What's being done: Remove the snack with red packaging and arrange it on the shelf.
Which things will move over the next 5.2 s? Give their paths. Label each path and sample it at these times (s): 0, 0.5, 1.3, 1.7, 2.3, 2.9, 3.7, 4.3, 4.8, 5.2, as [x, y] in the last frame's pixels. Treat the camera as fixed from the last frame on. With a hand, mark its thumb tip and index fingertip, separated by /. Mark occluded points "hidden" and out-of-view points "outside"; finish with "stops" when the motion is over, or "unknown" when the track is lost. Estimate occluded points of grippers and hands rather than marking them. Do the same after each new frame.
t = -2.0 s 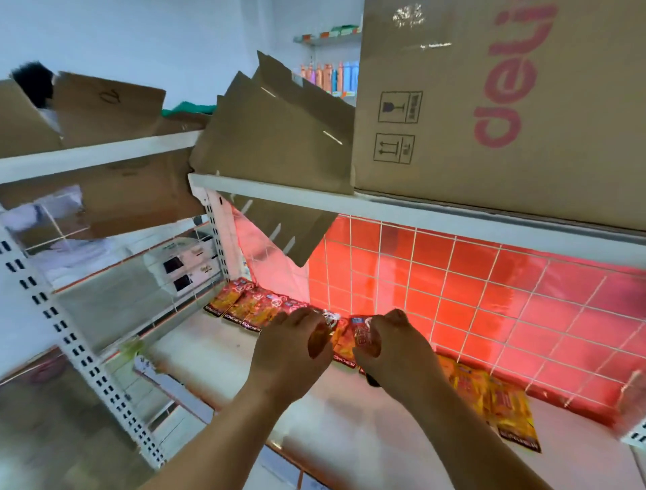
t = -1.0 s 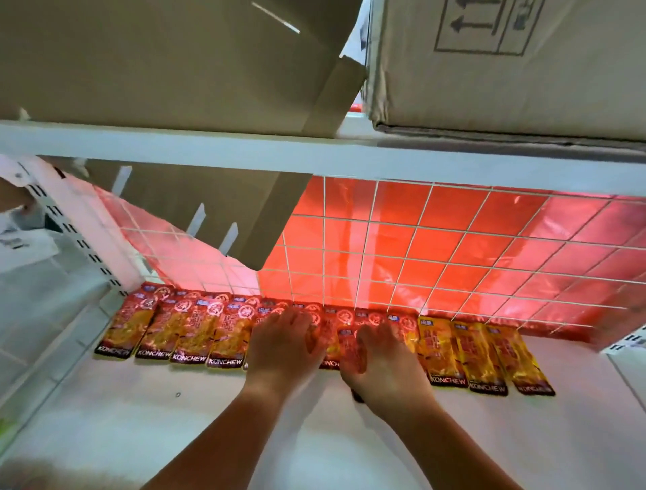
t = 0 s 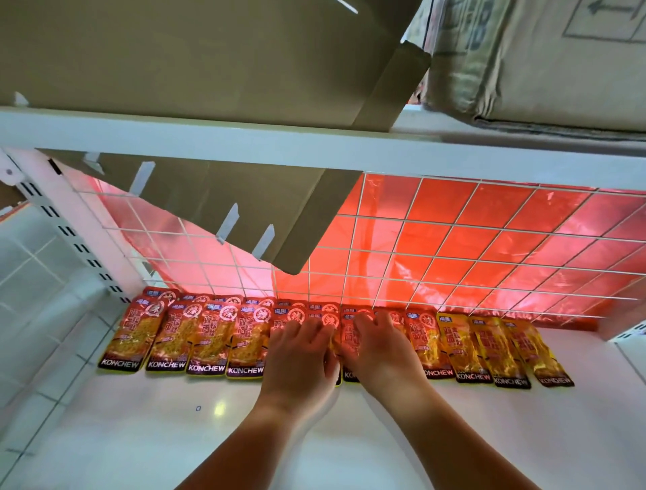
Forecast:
red snack packet: [324, 328] [326, 329] [326, 346] stops
left hand: [329, 354]/[331, 334] [328, 354]/[330, 333] [340, 349]/[342, 325] [472, 319]/[476, 275] unknown
right hand: [337, 339]/[352, 323] [353, 370]/[348, 313] [361, 347]/[365, 301] [480, 315]/[481, 266] unknown

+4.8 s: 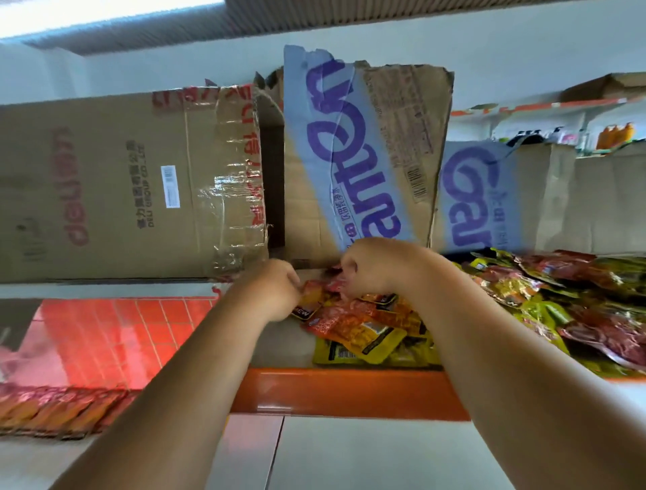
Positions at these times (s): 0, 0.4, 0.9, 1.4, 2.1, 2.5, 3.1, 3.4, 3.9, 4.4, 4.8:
red snack packet: [308, 299] [310, 294] [319, 292] [300, 257] [79, 282] outside outside [46, 402] [111, 409] [122, 408] [122, 407]
red snack packet: [338, 283] [335, 287] [335, 268] [329, 244] [119, 264] outside [22, 380] [100, 400] [132, 411] stops
left hand: [296, 288]/[306, 285] [322, 303]/[312, 291] [320, 303]/[306, 288] [308, 269]/[293, 259] [100, 298]/[80, 286] outside outside [50, 406]/[48, 391] [112, 415]/[114, 401] [120, 418]/[117, 414] [112, 426]/[121, 411]
right hand: [344, 294]/[357, 288] [349, 303]/[358, 281] [347, 283]/[351, 264] [337, 268]/[344, 243] [142, 295]/[155, 276] outside [15, 397]/[44, 385] [85, 410]/[113, 391] [114, 418]/[141, 409] [119, 417]/[146, 413] [119, 412]/[148, 405]

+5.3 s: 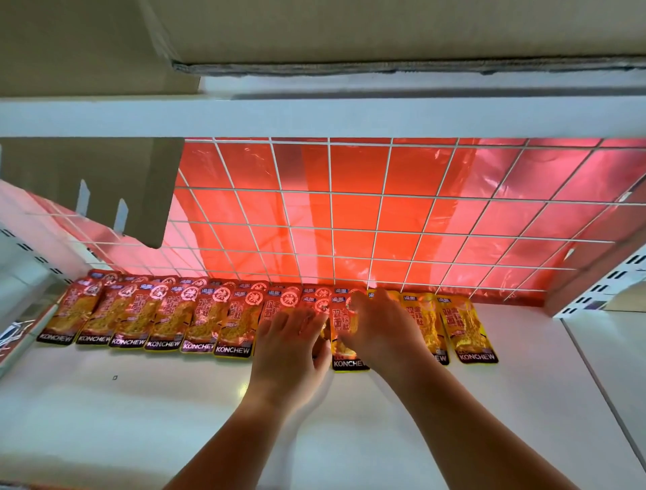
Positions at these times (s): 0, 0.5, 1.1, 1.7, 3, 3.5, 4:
right hand: [337, 330]/[348, 298] [330, 348]/[345, 303] [328, 350]/[348, 308] [336, 334]/[340, 289] unknown

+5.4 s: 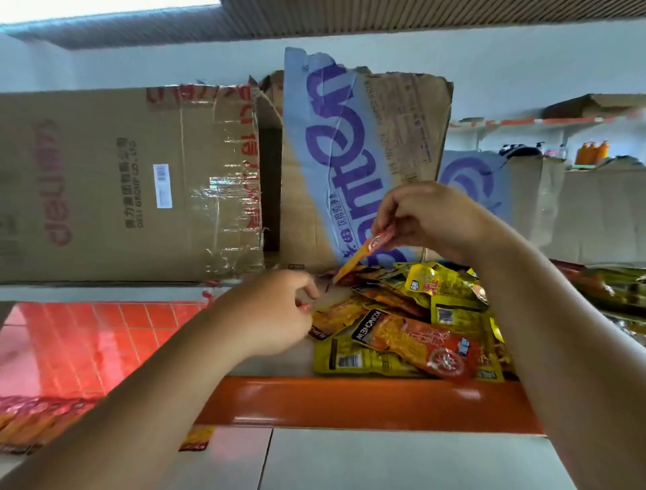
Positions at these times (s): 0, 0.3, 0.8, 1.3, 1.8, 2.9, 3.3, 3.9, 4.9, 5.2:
red snack packet: [328, 317] [294, 312] [300, 308] [295, 310] [299, 308] outside outside outside outside outside
red snack packet: [363, 254] [398, 301] [366, 331] [340, 322] [341, 318] outside outside outside outside outside
left hand: [306, 314]/[320, 300] [271, 304]/[288, 292] [309, 321]/[295, 308] [303, 318]/[285, 305] [307, 316]/[283, 307] outside outside outside outside outside
right hand: [395, 216]/[380, 229] [398, 272]/[374, 270] [375, 303]/[328, 316] [317, 339]/[320, 333] [339, 330]/[343, 304] outside outside outside outside outside

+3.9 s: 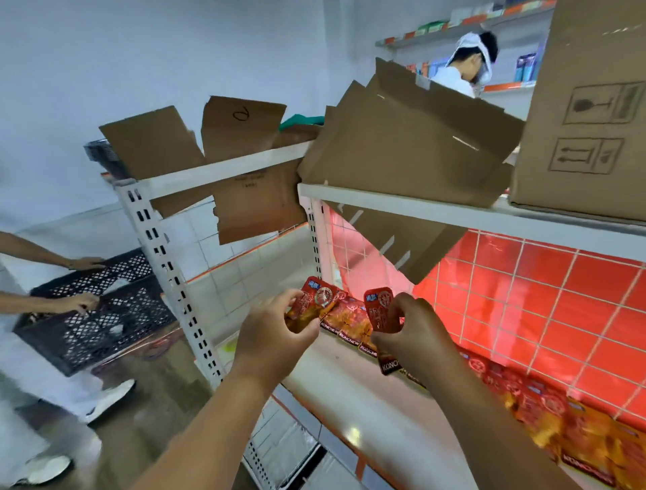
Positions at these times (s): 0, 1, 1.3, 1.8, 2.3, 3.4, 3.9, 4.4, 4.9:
red snack packet: [384, 323] [333, 325] [324, 318] [320, 306] [322, 311] [321, 311] [314, 306] [297, 313] [263, 329]
left hand: [320, 318]/[307, 297] [319, 312]/[312, 297] [321, 310]/[313, 297] [321, 310]/[314, 299] [321, 309]/[314, 299] [321, 309]/[314, 300] [317, 309]/[313, 300] [346, 277]/[346, 260] [602, 311]/[608, 227]
right hand: [372, 335]/[392, 321] [324, 329]/[343, 330] [319, 323]/[343, 319] [317, 308]/[345, 306] [325, 309]/[347, 311] [332, 306]/[347, 311] [327, 301]/[344, 299] [354, 290]/[368, 279] [626, 358]/outside

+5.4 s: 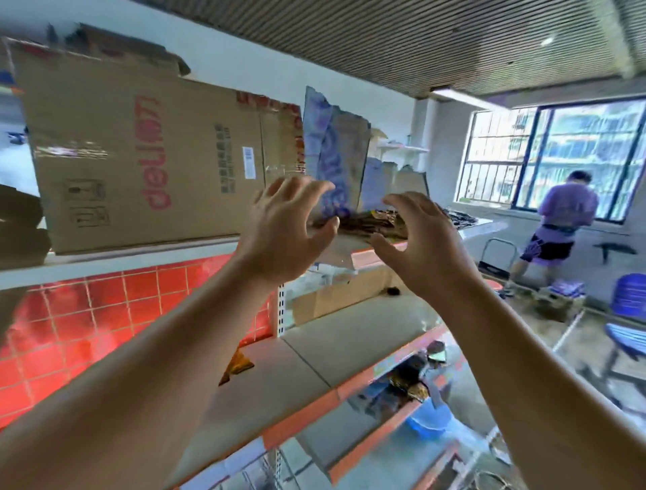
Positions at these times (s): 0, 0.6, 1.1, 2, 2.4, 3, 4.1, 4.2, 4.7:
red snack packet: hidden hidden hidden [337, 222] [327, 212] [337, 236] [336, 238] [332, 240] [332, 233]
red snack packet: hidden hidden hidden [371, 226] [371, 226] [371, 226] [371, 223] [369, 223] [360, 217]
left hand: [332, 218]/[327, 186] [355, 216]/[353, 203] [338, 206]/[349, 206] [333, 225]/[330, 224] [323, 201]/[325, 210] [351, 228]/[329, 229] [345, 234]/[336, 231] [345, 235]/[331, 233] [342, 228]/[333, 226]
right hand: [374, 237]/[385, 201] [388, 212]/[388, 195] [377, 206]/[376, 195] [346, 225]/[346, 217] [357, 217]/[353, 210] [362, 225]/[361, 218] [365, 224]/[360, 219] [368, 230]/[360, 221] [360, 220]/[351, 214]

